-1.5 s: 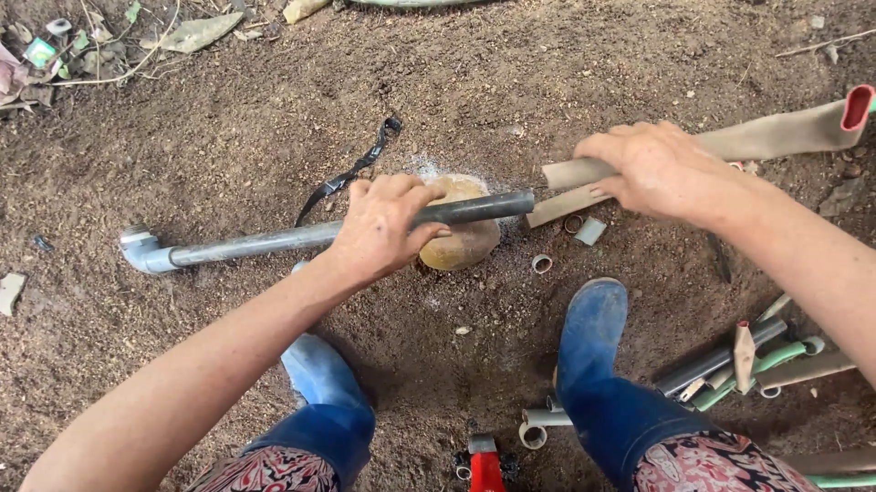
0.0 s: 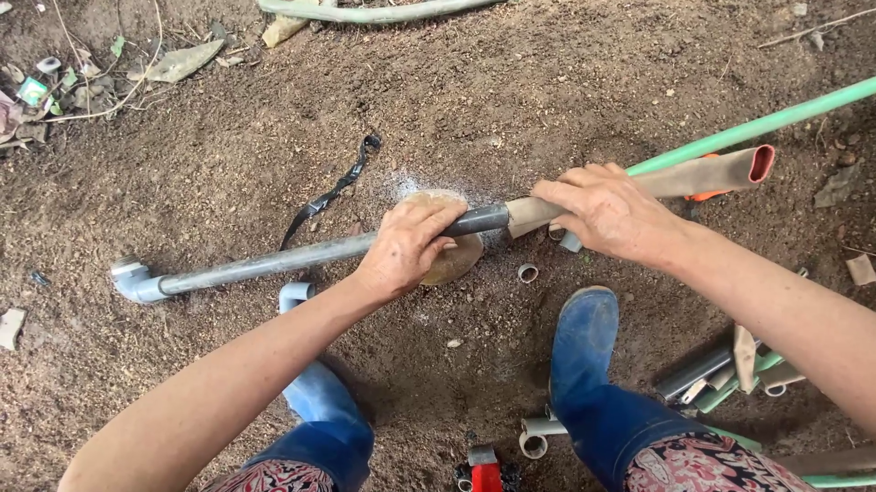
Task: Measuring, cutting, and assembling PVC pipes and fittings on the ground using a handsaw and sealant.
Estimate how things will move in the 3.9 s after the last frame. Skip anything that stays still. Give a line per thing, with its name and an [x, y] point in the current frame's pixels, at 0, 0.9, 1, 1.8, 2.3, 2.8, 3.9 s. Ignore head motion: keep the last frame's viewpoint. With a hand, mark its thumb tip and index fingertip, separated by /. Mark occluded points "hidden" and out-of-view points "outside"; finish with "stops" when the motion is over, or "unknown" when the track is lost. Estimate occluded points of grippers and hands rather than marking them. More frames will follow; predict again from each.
long grey PVC pipe with elbow: [318, 253] [315, 255] [314, 256] [310, 259] [305, 257] [296, 249] [315, 227]
tan hose piece with red lining: [643, 187] [637, 170] [635, 171] [631, 208] [626, 220] [616, 233] [598, 263]
right hand: [562, 219]/[525, 183] [557, 219]/[517, 187] [555, 218]/[515, 188] [538, 232]/[520, 204] [532, 233]/[520, 214] [521, 236]/[516, 226] [549, 286]/[533, 251]

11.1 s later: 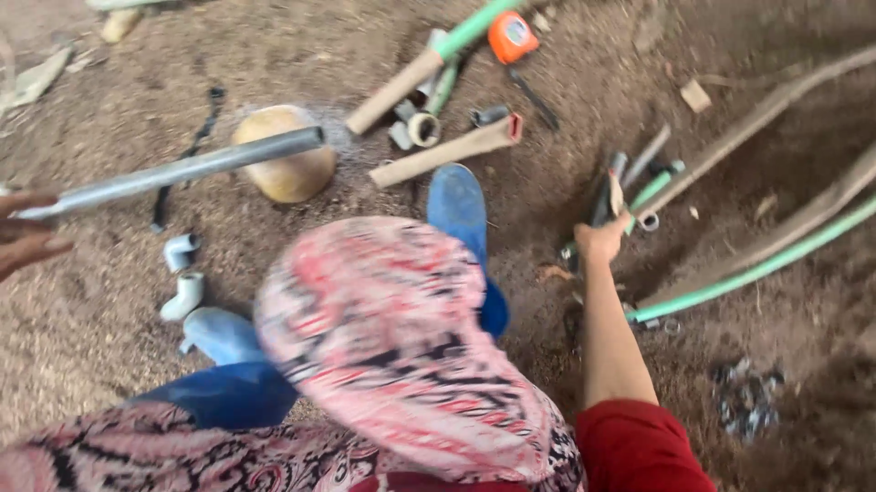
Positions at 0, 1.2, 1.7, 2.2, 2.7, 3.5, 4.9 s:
tan hose piece with red lining: [449, 152] [449, 152] [449, 152] [449, 152] [449, 152] [449, 152] [481, 65]
bundle of pipe and hose offcuts: [623, 198] [378, 40] [389, 147] [390, 86] [401, 112] [323, 103] [442, 70]
short thin grey-beige tube: hidden hidden [276, 200] [329, 135] [399, 212] stops
left hand: [67, 243]/[50, 198] outside [146, 262]/[138, 219] [144, 243]/[134, 201] [136, 243]/[127, 205] [142, 248]/[127, 205] [161, 248]/[156, 208]
right hand: [586, 231]/[624, 206] outside [395, 125]/[372, 131] [431, 105]/[394, 51] [425, 130]/[431, 96] [368, 231]/[366, 210] [461, 89]/[431, 52]

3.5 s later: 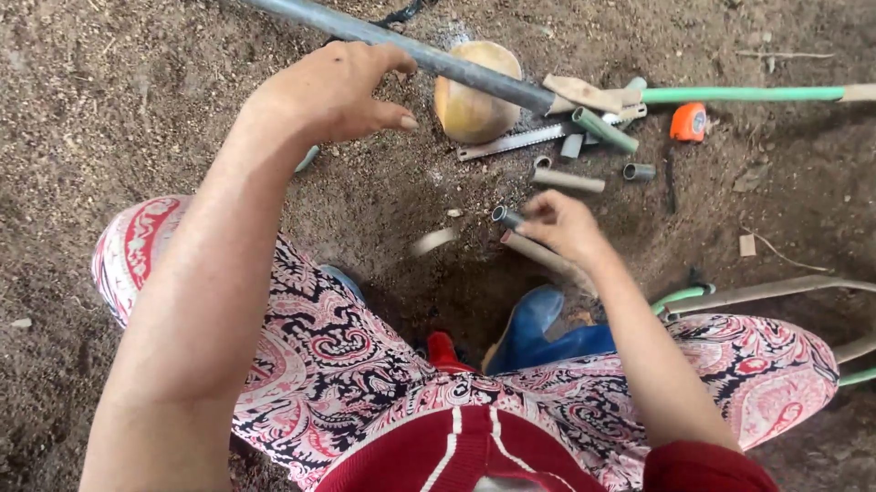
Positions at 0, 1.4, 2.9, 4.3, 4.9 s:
tan hose piece with red lining: [554, 261] [652, 163] [622, 174] stops
bundle of pipe and hose offcuts: [582, 116] [614, 138] [591, 137] stops
short thin grey-beige tube: [568, 180] [568, 180] [568, 180] [518, 145] [513, 150]
left hand: [410, 126]/[405, 68] [436, 145]/[431, 96] [419, 135]/[420, 85] [486, 141]/[490, 133] [490, 144]/[469, 137]
right hand: [522, 233]/[525, 213] [629, 172]/[634, 131] [574, 217]/[580, 212] [525, 169]/[520, 132] [514, 165]/[514, 138]

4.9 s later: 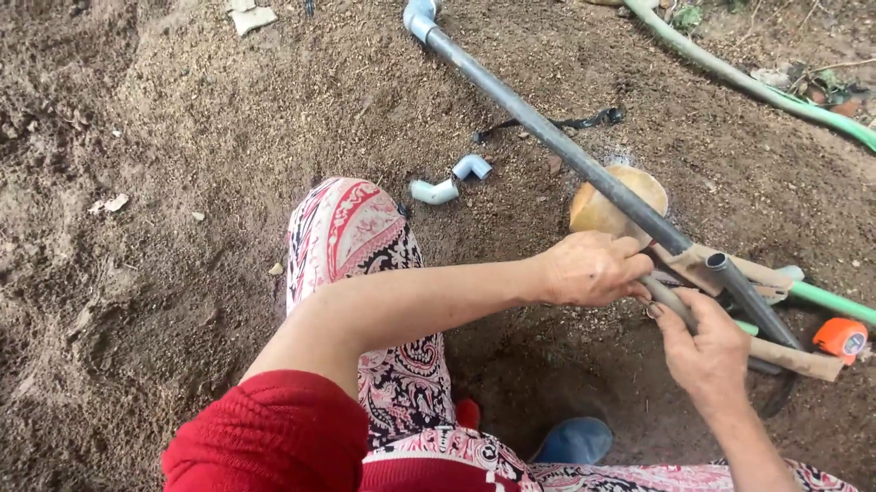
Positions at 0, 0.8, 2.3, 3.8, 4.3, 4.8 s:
short thin grey-beige tube: [668, 299] [616, 298] [685, 276] [625, 298] [609, 312] [588, 318]
small blue PVC elbow: [471, 167] [471, 167] [555, 162] [605, 276] [579, 228] [481, 192]
left hand: [649, 287]/[629, 272] [579, 304]/[592, 278] [557, 187]/[575, 153] [626, 321]/[655, 296] [602, 266]/[630, 245] [499, 222]/[507, 201]
right hand: [664, 314]/[673, 289] [631, 323]/[619, 304] [703, 317]/[709, 282] [647, 330]/[660, 305] [649, 359]/[644, 345] [612, 334]/[608, 316]

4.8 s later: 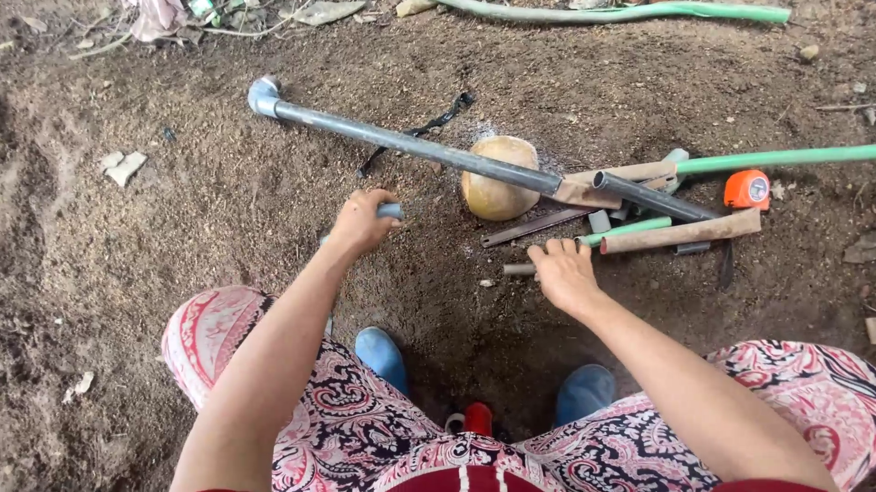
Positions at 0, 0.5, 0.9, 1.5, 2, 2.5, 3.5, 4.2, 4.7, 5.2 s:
short thin grey-beige tube: [537, 269] [539, 378] stops
small blue PVC elbow: [389, 210] [340, 199] [314, 203] stops
black rubber strip: [287, 285] [287, 285] [287, 285] [296, 269] [353, 264] [580, 276] [645, 259] [680, 245] [699, 244] [667, 246]
left hand: [398, 228]/[396, 208] [331, 215]/[329, 195] [269, 208]/[266, 210] [326, 270]/[313, 273] [375, 256]/[373, 258] [544, 257]/[550, 239] [568, 290]/[568, 270] [565, 302]/[559, 303] [573, 300]/[565, 302] [550, 298]/[545, 295]
right hand: [542, 272]/[533, 259] [581, 301]/[581, 265] [570, 295]/[564, 258] [551, 321]/[545, 284] [529, 303]/[520, 281] [587, 225]/[548, 238] [654, 199]/[657, 199] [736, 181]/[737, 177] [761, 182]/[763, 178] [775, 189]/[782, 181]

